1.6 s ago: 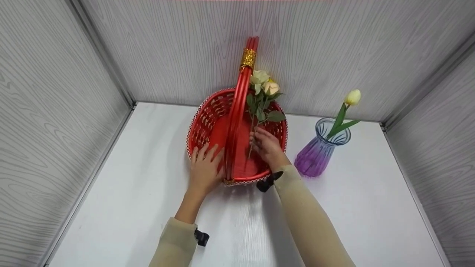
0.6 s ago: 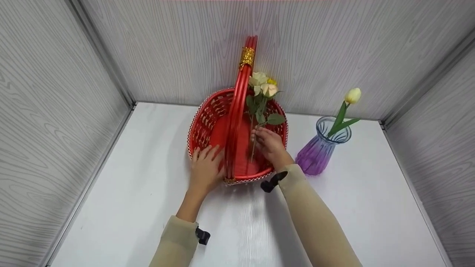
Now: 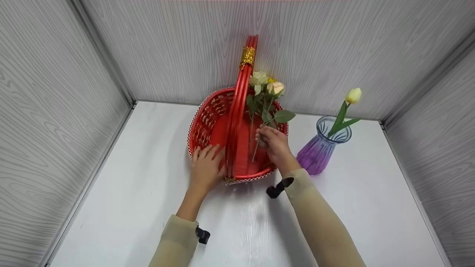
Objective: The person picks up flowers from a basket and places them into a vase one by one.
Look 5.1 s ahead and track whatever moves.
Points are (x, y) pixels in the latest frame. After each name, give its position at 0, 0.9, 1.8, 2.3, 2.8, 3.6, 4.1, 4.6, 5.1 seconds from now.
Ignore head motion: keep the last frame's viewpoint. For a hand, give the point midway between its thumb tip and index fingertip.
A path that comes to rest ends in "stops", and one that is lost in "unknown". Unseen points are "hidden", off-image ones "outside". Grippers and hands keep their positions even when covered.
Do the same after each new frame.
peach rose: (266, 115) (285, 111) (315, 109) (343, 105) (363, 102) (401, 111) (393, 104) (346, 100) (328, 106)
right hand: (257, 125) (276, 128) (302, 124) (325, 119) (344, 117) (372, 115) (359, 116) (336, 121) (332, 127)

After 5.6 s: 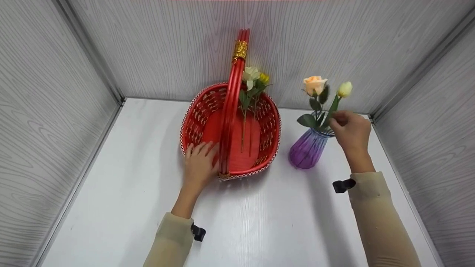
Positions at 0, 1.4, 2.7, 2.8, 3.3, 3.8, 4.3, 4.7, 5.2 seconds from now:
right hand: (330, 114) (277, 121) (260, 114) (261, 113) (259, 115) (258, 116) (256, 117) (253, 120) (250, 121)

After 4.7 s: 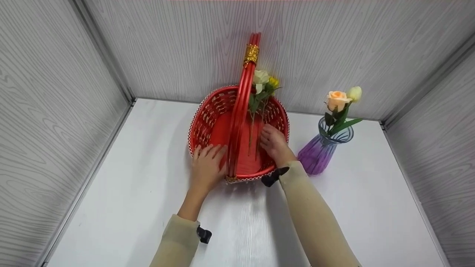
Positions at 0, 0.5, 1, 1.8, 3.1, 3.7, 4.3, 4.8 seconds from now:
yellow sunflower: (264, 108) (263, 109) (263, 109) (264, 109) (267, 113) (272, 111) (277, 111) (282, 112)
right hand: (261, 123) (258, 124) (258, 123) (254, 125) (255, 124) (262, 120) (268, 121) (272, 123)

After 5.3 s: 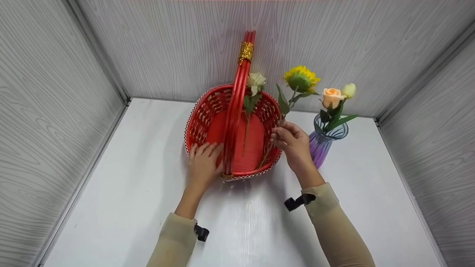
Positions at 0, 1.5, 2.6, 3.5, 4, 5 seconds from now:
yellow sunflower: (286, 111) (327, 119) (358, 120) (409, 120) (410, 117) (367, 110)
right hand: (274, 124) (307, 127) (336, 124) (382, 119) (381, 118) (350, 116)

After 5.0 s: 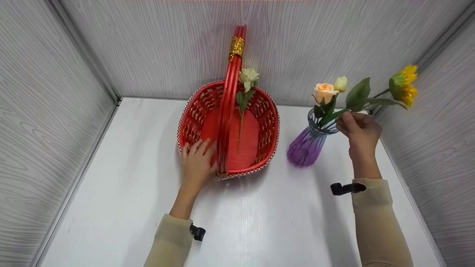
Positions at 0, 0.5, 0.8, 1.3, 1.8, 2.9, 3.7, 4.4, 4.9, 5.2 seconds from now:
yellow sunflower: (360, 105) (356, 107) (346, 115) (344, 118) stops
right hand: (343, 111) (335, 114) (335, 117) (330, 120) (308, 124) (273, 119) (253, 116) (247, 116) (250, 114) (251, 111)

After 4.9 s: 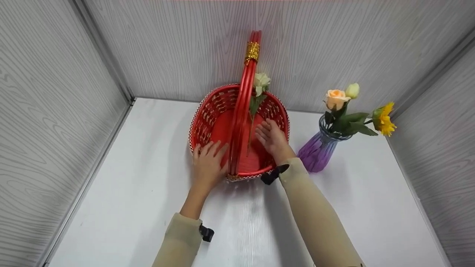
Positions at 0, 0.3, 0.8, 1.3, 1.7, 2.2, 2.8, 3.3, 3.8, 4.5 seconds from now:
right hand: (261, 118) (261, 115) (261, 120) (258, 121) (256, 122) (255, 122) (253, 121) stops

